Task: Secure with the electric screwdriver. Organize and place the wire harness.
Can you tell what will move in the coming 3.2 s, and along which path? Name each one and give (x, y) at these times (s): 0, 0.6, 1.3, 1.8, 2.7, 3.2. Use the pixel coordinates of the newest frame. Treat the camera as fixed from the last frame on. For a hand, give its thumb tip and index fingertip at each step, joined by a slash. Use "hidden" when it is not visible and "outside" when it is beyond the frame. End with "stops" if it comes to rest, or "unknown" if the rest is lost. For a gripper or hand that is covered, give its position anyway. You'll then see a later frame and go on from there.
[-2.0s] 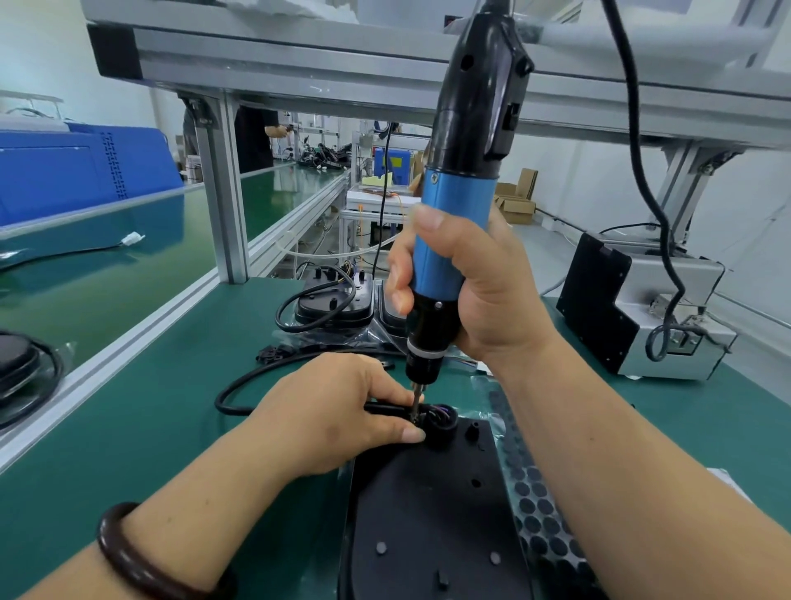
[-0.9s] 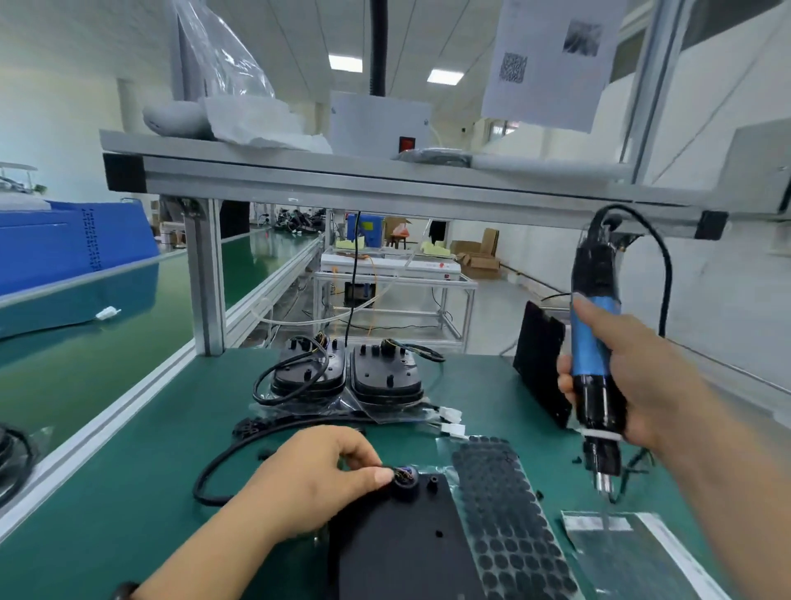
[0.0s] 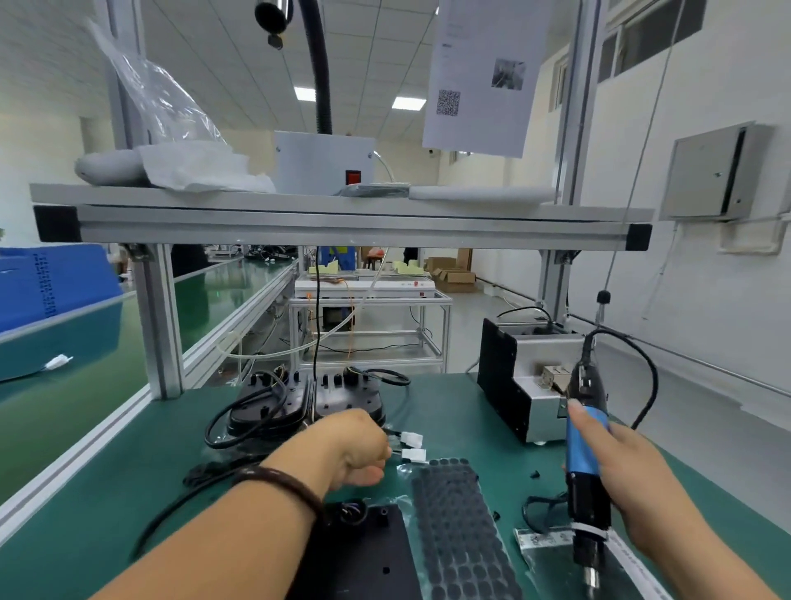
sheet of black round stickers: (460, 532) (463, 561) (447, 538) (457, 548) (463, 546) (463, 555)
left hand: (383, 457)/(391, 452) (399, 446)/(410, 455) (419, 458)/(428, 451) (414, 458)/(420, 431) (409, 450)/(410, 428) (415, 442)/(421, 399)
right hand: (570, 397)/(566, 433) (442, 494)/(446, 503) (441, 455)/(437, 467) (432, 444)/(426, 461) (447, 449)/(440, 464) (440, 425)/(434, 447)

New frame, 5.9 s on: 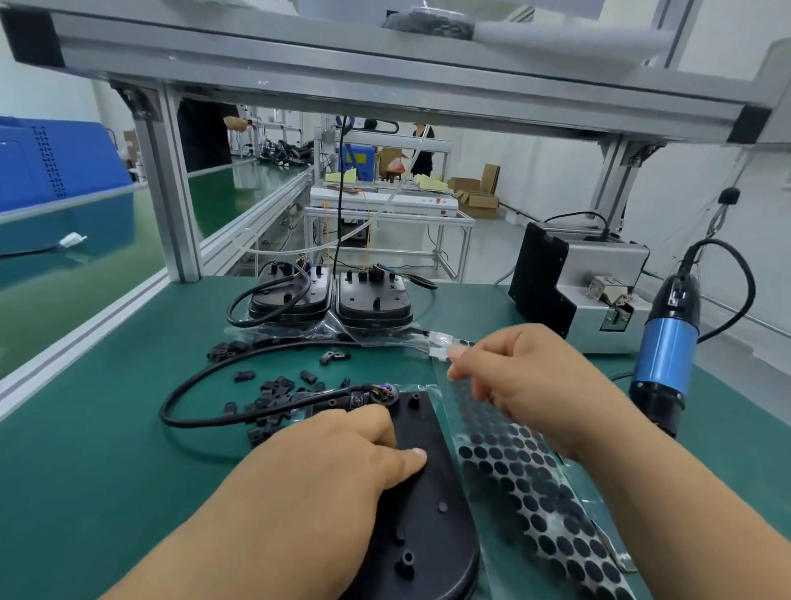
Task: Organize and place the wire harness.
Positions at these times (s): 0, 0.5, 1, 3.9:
black lamp housing with cable: (414, 501) (433, 488) (408, 483) outside
left hand: (407, 445)/(440, 414) (416, 444)/(457, 402) (382, 421)/(446, 423) (38, 449)/outside
right hand: (443, 347)/(452, 385) (448, 360)/(452, 391) (414, 396)/(407, 384) (213, 333)/(177, 303)

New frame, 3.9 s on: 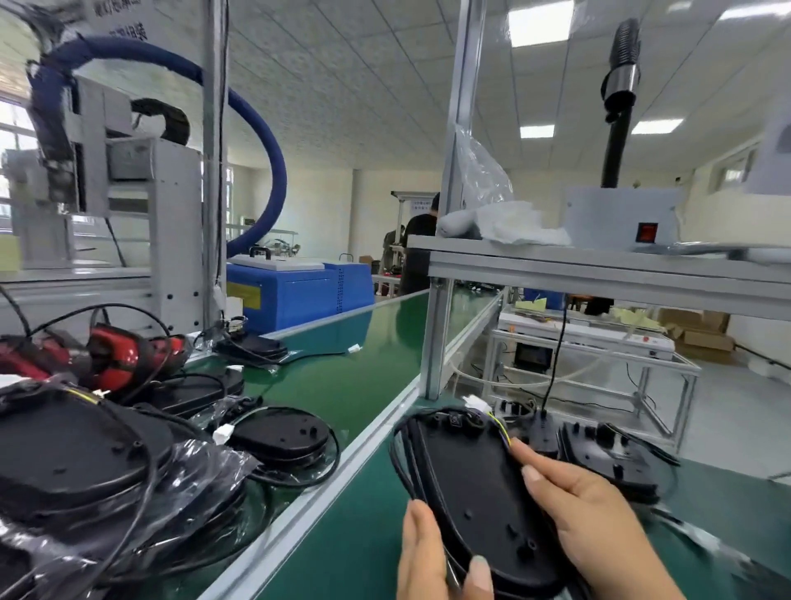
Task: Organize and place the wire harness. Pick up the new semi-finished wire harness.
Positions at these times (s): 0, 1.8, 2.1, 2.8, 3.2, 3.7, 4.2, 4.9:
black lamp housing with cable: (480, 501) (241, 405) (240, 400) hidden hidden hidden hidden hidden
black lamp housing with cable: (529, 429) (529, 429) (529, 429) (518, 439) (513, 446) (504, 414) (532, 401) outside
right hand: (518, 475)/(502, 448) (269, 364)/(269, 370) (362, 385)/(367, 402) (566, 440)/(559, 445) (554, 440)/(537, 438) (527, 391)/(532, 403) (565, 428)/(589, 387) outside

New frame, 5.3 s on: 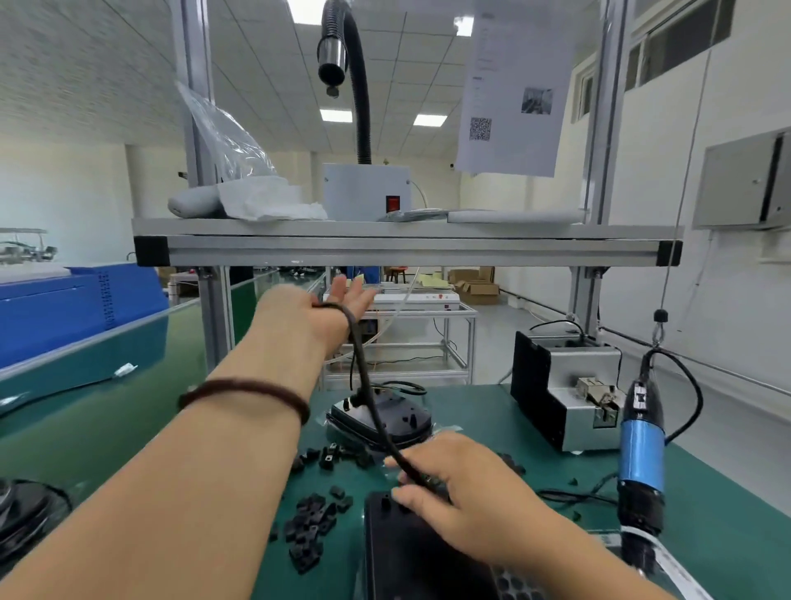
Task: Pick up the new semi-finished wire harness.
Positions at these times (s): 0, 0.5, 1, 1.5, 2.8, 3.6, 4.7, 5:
black lamp housing with cable: (420, 557) (430, 559) (430, 571) (407, 566) (403, 533) (383, 545) (401, 551) (404, 550)
left hand: (316, 289)/(340, 278) (441, 504)/(420, 445) (446, 518)/(449, 500) (340, 318)/(357, 317) (340, 314)/(302, 351) (374, 319)/(326, 342) (413, 436)/(420, 463) (428, 487)/(432, 494)
right hand: (389, 479)/(392, 472) (428, 396)/(421, 410) (418, 387)/(397, 388) (421, 371)/(414, 409) (454, 334)/(446, 364) (513, 338)/(510, 365) (427, 398)/(434, 415) (399, 425)/(422, 400)

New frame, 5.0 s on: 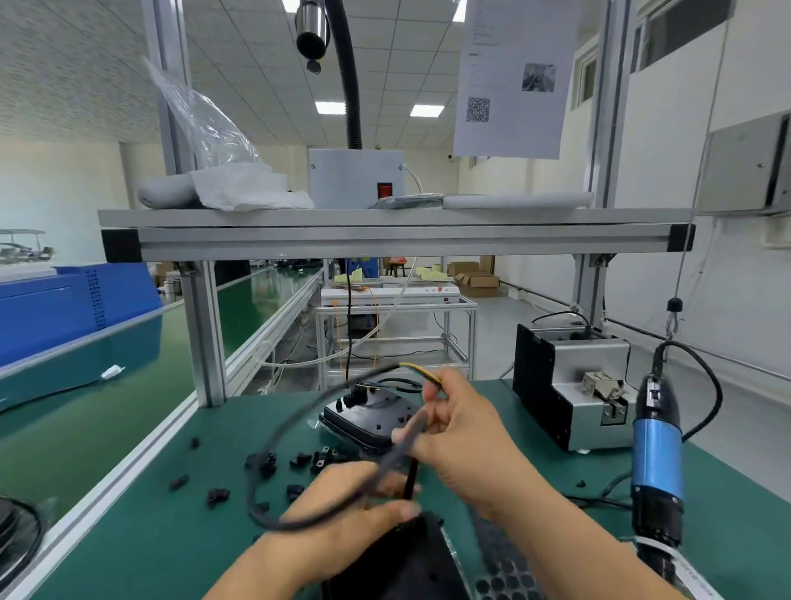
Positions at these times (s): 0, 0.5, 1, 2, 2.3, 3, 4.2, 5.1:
black lamp housing with cable: (398, 569) (408, 579) (405, 582) outside outside (402, 582) (399, 572) (407, 583)
left hand: (424, 499)/(428, 507) (408, 522)/(399, 530) (411, 529)/(397, 526) (417, 467)/(431, 472) (424, 377)/(441, 392) (348, 390)/(336, 425) (378, 160)/(397, 200) (355, 276)/(363, 322)
right hand: (391, 431)/(416, 403) (391, 458)/(405, 443) (384, 465)/(396, 457) (445, 314)/(463, 316) (381, 337)/(403, 311) (604, 98)/(578, 92) outside/(443, 43) (527, 107)/(516, 147)

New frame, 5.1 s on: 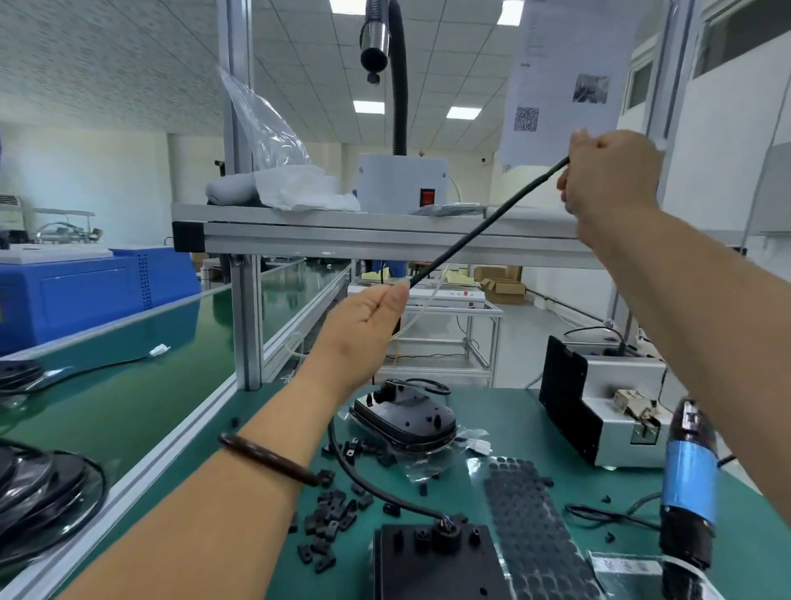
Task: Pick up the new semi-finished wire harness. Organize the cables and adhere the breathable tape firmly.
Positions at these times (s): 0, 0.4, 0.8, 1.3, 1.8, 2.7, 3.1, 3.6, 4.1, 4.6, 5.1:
black lamp housing with cable: (438, 569) (437, 584) (439, 584) outside (441, 574) (439, 572) (441, 593) outside outside outside (445, 595)
small black cable clamp: hidden hidden hidden hidden hidden (422, 493) (426, 507) (426, 510) (425, 524) hidden hidden
left hand: (407, 281)/(408, 323) (367, 420)/(317, 423) (442, 497)/(440, 480) (443, 499)/(449, 490) (418, 528)/(444, 517) (427, 525)/(421, 499) (413, 525)/(413, 516) (408, 524)/(417, 518) (408, 521)/(416, 503) (417, 534)/(417, 505) (429, 551)/(427, 521)
right hand: (581, 126)/(567, 165) (589, 235)/(577, 250) (463, 438)/(458, 402) (443, 539)/(442, 521) (462, 502)/(456, 497) (420, 489)/(415, 486) (421, 491)/(413, 495) (419, 491)/(413, 499) (419, 507)/(414, 510) (416, 532)/(410, 527) (555, 418)/(559, 426)

